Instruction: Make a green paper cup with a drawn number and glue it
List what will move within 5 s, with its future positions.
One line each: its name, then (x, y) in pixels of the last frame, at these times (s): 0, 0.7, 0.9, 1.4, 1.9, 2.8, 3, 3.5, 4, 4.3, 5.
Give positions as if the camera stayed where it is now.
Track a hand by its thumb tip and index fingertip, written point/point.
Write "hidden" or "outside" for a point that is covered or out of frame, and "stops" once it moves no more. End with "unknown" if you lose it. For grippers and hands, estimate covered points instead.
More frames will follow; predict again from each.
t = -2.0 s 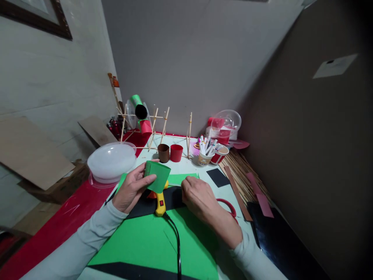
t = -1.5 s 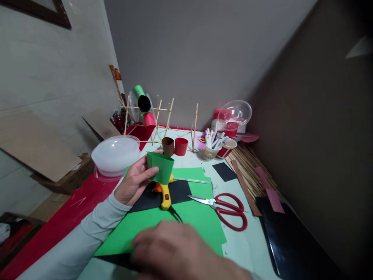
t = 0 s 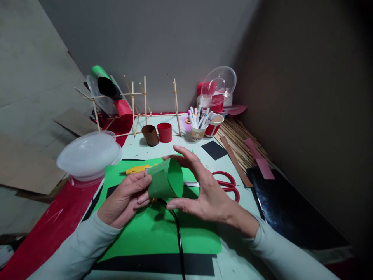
green paper cup with drawn number: (166, 179) (163, 172) (166, 172) (161, 174) (160, 169) (164, 174) (165, 174) (161, 178) (164, 179) (169, 174) (165, 177)
left hand: (157, 175)/(153, 185) (159, 176)/(152, 189) (163, 178)/(161, 186) (154, 174)/(162, 171) (156, 174)/(159, 171) (161, 184)/(159, 177) (162, 184)/(156, 184) (162, 181)/(150, 189) (160, 175)/(154, 187) (152, 169)/(157, 173) (153, 174)/(153, 183)
right hand: (163, 209)/(174, 147) (181, 174)/(182, 162) (174, 179)/(176, 175) (172, 182)/(169, 187) (172, 183)/(171, 186) (178, 169)/(180, 161) (178, 169)/(177, 165) (175, 175)/(177, 181) (175, 178)/(183, 189) (181, 169)/(186, 180) (173, 179)/(180, 191)

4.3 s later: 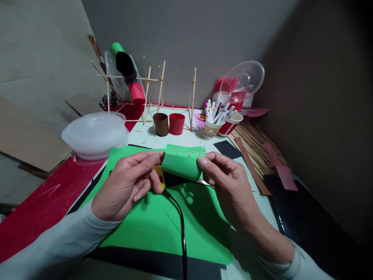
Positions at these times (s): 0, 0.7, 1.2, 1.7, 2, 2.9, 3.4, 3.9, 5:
green paper cup with drawn number: (183, 163) (178, 164) (181, 163) (160, 150) (150, 141) (171, 164) (169, 162) (169, 162) (167, 157)
left hand: (165, 153)/(167, 160) (165, 158)/(164, 169) (171, 160)/(165, 166) (159, 149)/(155, 153) (144, 141)/(140, 139) (168, 160)/(165, 166) (169, 159)/(162, 167) (170, 162)/(166, 169) (174, 165)/(168, 163)
right hand: (198, 158)/(202, 172) (188, 168)/(194, 183) (189, 169)/(193, 183) (202, 153)/(196, 160) (200, 154)/(194, 163) (185, 177)/(179, 165) (184, 177)/(178, 164) (186, 171)/(183, 161) (192, 166)/(187, 151)

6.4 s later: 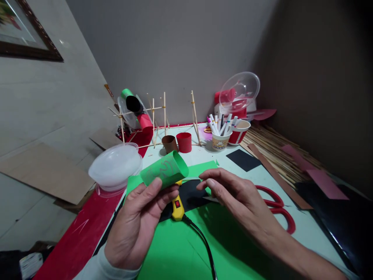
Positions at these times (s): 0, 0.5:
green paper cup with drawn number: (165, 171) (136, 156)
left hand: (168, 178)/(163, 178) (146, 163)/(140, 166)
right hand: (206, 178)/(198, 182) (198, 200)/(195, 207)

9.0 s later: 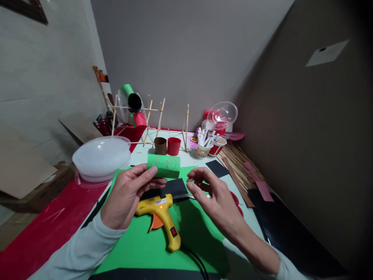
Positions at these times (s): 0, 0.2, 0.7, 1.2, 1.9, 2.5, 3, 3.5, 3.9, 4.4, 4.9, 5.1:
green paper cup with drawn number: (163, 166) (174, 175) (178, 181) (177, 182) (172, 175) (180, 184) (191, 185) (186, 187) (186, 190) (204, 172) stops
left hand: (163, 168)/(160, 172) (175, 178)/(169, 180) (184, 192)/(178, 188) (182, 191)/(175, 189) (176, 178)/(167, 184) (178, 181)/(169, 182) (176, 184)/(178, 186) (180, 196)/(191, 190) (181, 199)/(196, 195) (172, 189)/(182, 181) (175, 189)/(186, 185) (176, 189)/(186, 185)
right hand: (186, 184)/(188, 184) (180, 188)/(184, 180) (186, 189)/(192, 191) (187, 191)/(190, 191) (206, 173)/(203, 169) (179, 210)/(192, 157) (180, 202)/(186, 162) (176, 202)/(182, 168) (176, 203)/(180, 170) (201, 180)/(202, 159) (208, 172)/(214, 146) (200, 175)/(199, 163)

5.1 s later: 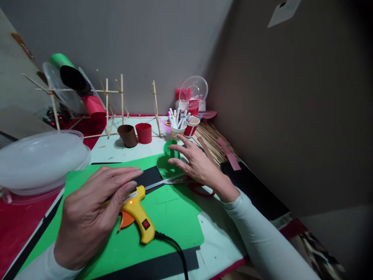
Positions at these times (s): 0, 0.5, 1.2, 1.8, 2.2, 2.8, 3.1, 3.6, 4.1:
green paper cup with drawn number: (174, 154) (168, 157) (166, 161) (169, 160) (166, 151) (159, 156) (172, 168) (169, 181) (170, 172)
left hand: (136, 182)/(147, 175) (134, 177)/(141, 173) (168, 161)/(168, 156) (169, 160)/(169, 159) (170, 167)/(159, 134) (169, 174)/(162, 152) (176, 190)/(174, 163) (180, 195)/(181, 169) (177, 184)/(178, 168)
right hand: (171, 159)/(170, 147) (168, 159)/(169, 160) (168, 165)/(163, 161) (177, 161)/(170, 162) (176, 157)/(172, 156) (166, 163)/(172, 131) (174, 171)/(167, 126) (171, 191)/(146, 146) (200, 132)/(179, 130)

